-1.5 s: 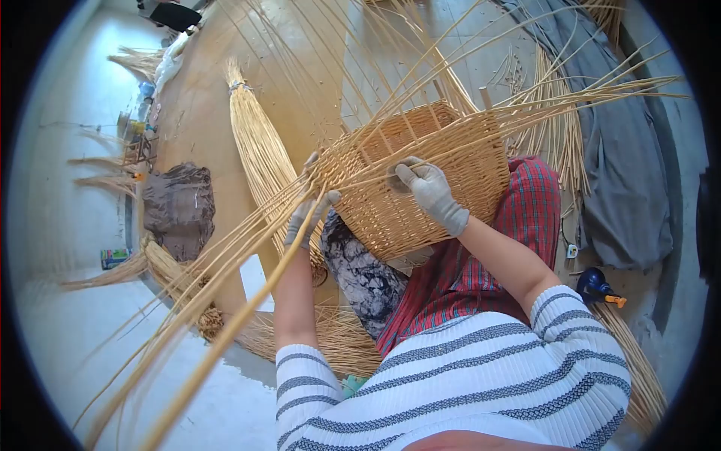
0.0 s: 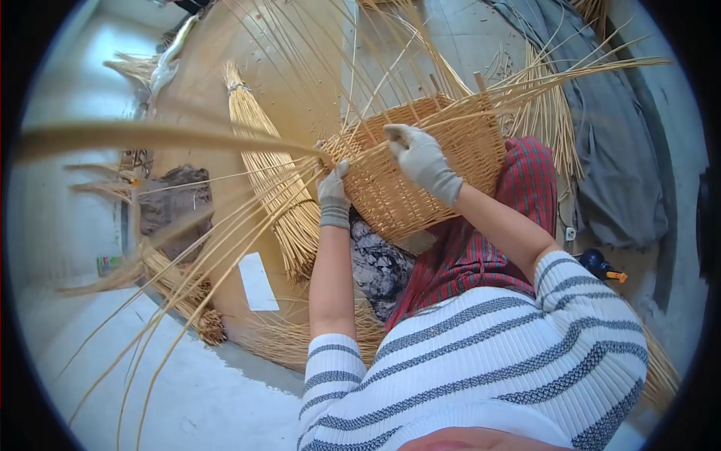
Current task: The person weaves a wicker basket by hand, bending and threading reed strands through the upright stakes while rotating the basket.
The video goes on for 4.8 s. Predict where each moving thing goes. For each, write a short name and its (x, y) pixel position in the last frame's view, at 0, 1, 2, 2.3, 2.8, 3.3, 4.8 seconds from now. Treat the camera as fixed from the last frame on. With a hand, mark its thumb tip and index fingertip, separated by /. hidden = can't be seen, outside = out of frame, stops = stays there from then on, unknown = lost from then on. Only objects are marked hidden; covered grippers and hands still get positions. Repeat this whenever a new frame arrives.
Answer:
wicker basket with long loose reed stakes: (415, 167) (403, 165) (413, 172) (418, 172) (419, 175) (419, 171) (418, 184)
small dark-handled weaving tool: hidden hidden (537, 228) (581, 173) (360, 176) (369, 183) (346, 210)
left hand: (343, 157)/(325, 148) (327, 172)/(318, 173) (338, 194)/(321, 190) (341, 190)/(332, 188) (334, 189)/(332, 183) (332, 193)/(329, 189) (360, 203)/(342, 194)
right hand: (389, 136)/(388, 126) (554, 263)/(554, 261) (539, 235)/(540, 230) (569, 181)/(577, 149) (378, 175)/(372, 173) (384, 191)/(373, 182) (461, 156)/(454, 117)

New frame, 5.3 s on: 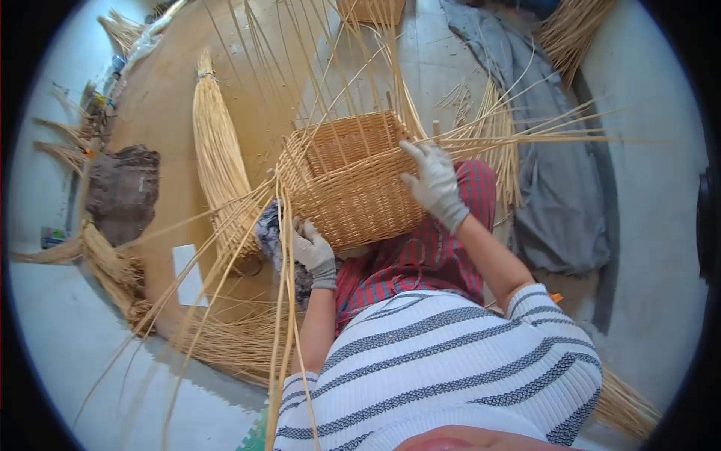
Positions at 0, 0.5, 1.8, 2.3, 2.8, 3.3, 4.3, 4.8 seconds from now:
wicker basket with long loose reed stakes: (351, 183) (358, 179) (363, 171) (363, 171) (366, 166) (362, 163) (364, 177) (360, 177)
left hand: (305, 225)/(281, 219) (342, 176)/(329, 162) (379, 150)/(365, 136) (416, 170)/(420, 136) (383, 151)/(383, 146) (421, 149)/(424, 134) (292, 213)/(275, 195) (288, 209)/(285, 210)
right hand: (405, 174)/(404, 148) (394, 158)/(392, 155) (465, 144)/(462, 139) (474, 96)/(471, 93) (424, 129)/(436, 95) (418, 131)/(429, 121) (275, 137)/(313, 122) (298, 134)/(284, 135)

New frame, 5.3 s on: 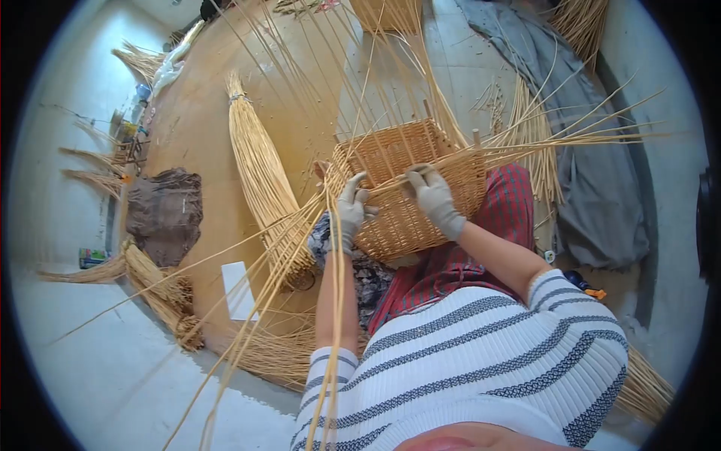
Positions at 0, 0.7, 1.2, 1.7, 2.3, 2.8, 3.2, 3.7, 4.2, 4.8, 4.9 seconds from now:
wicker basket with long loose reed stakes: (406, 187) (404, 191) (403, 190) (411, 182) (430, 175) (415, 182) (409, 187) (404, 184) (402, 181) (398, 184) (397, 184)
left hand: (364, 190)/(366, 178) (368, 181)/(368, 191) (396, 166)/(399, 177) (438, 151)/(436, 150) (461, 155)/(443, 123) (463, 170)/(463, 150) (338, 230)/(333, 228) (317, 241)/(312, 233) (300, 231)/(297, 215) (352, 198)/(330, 187) (353, 198)/(330, 187)
right hand: (409, 172)/(407, 171) (410, 171)/(405, 169) (389, 117)/(387, 90) (472, 132)/(471, 127) (508, 134)/(503, 126) (504, 152)/(492, 144) (446, 213)/(439, 209) (324, 301)/(309, 298) (416, 153)/(407, 177) (404, 167)/(405, 165) (396, 159)/(397, 156)

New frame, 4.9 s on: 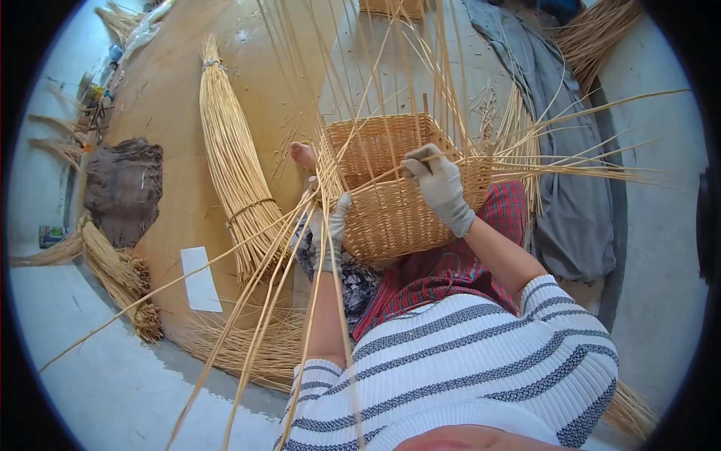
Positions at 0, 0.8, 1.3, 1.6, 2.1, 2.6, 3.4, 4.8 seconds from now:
wicker basket with long loose reed stakes: (401, 186) (405, 191) (409, 193) (411, 188) (416, 188) (403, 190) (411, 192) (413, 189)
left hand: (348, 196)/(320, 180) (332, 205)/(318, 196) (380, 172)/(379, 184) (426, 200)/(432, 165) (459, 188)/(468, 154) (346, 210)/(327, 208) (312, 248)/(318, 232) (453, 189)/(453, 152)
right hand: (407, 160)/(408, 157) (441, 178)/(439, 170) (382, 118)/(383, 102) (458, 149)/(459, 136) (500, 124)/(502, 121) (479, 166)/(483, 149) (418, 153)/(420, 145) (470, 126)/(469, 110)

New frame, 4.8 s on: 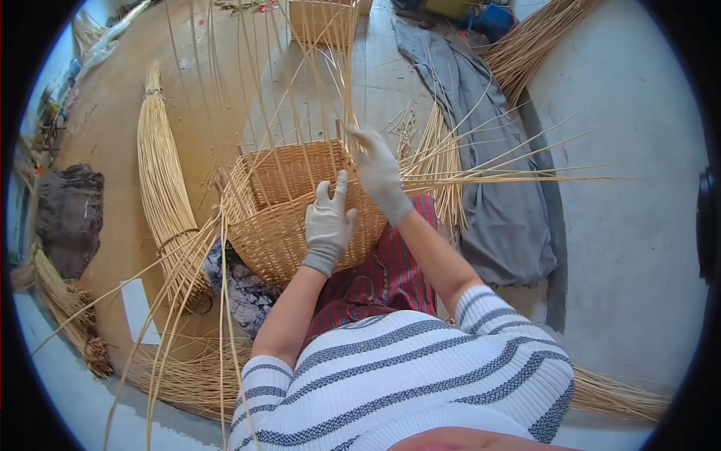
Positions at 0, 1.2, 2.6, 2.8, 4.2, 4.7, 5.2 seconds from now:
wicker basket with long loose reed stakes: (304, 210) (286, 216) (300, 213) (303, 213) (306, 203) (314, 199) (301, 210)
left hand: (348, 207)/(343, 171) (239, 232)/(216, 200) (259, 208)/(253, 205) (279, 194)/(279, 205) (373, 189)/(363, 165) (388, 136)/(382, 112) (234, 233)/(219, 234)
right hand: (358, 144)/(356, 128) (293, 236)/(288, 230) (334, 199)/(334, 193) (273, 147)/(266, 128) (363, 198)/(360, 164) (371, 159)/(382, 154) (345, 162)/(349, 144)

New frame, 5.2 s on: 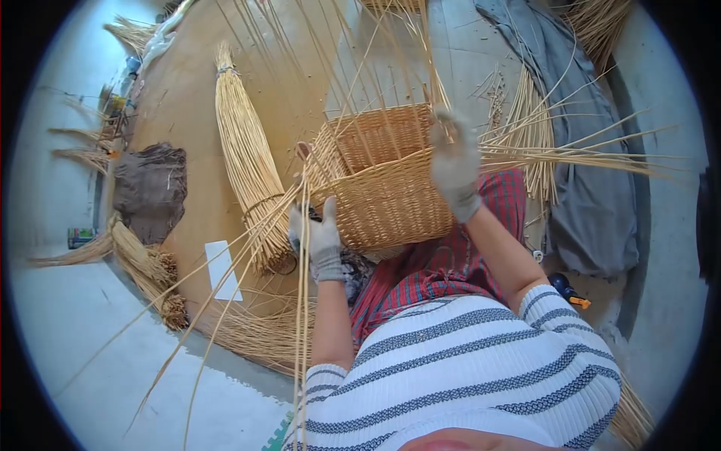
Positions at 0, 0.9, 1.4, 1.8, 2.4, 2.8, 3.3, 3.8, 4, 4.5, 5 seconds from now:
wicker basket with long loose reed stakes: (385, 180) (397, 178) (400, 177) (395, 177) (394, 180) (381, 179) (384, 180) (387, 180) (387, 182) (367, 187) (378, 180)
left hand: (317, 201)/(302, 203) (339, 205)/(314, 188) (325, 210)/(302, 193) (325, 208)/(304, 185) (341, 171)/(338, 158) (370, 153)/(364, 147) (422, 170)/(415, 134) (422, 179)/(419, 155) (322, 206)/(315, 202) (305, 208)/(292, 187) (324, 186)/(311, 173)
right hand: (429, 133)/(432, 113) (321, 153)/(341, 135) (290, 147)/(290, 138) (338, 149)/(332, 161) (334, 123)/(327, 106) (429, 155)/(427, 148) (459, 121)/(459, 98) (480, 163)/(474, 153) (394, 211)/(387, 205) (314, 263)/(316, 252) (359, 148)/(354, 143)

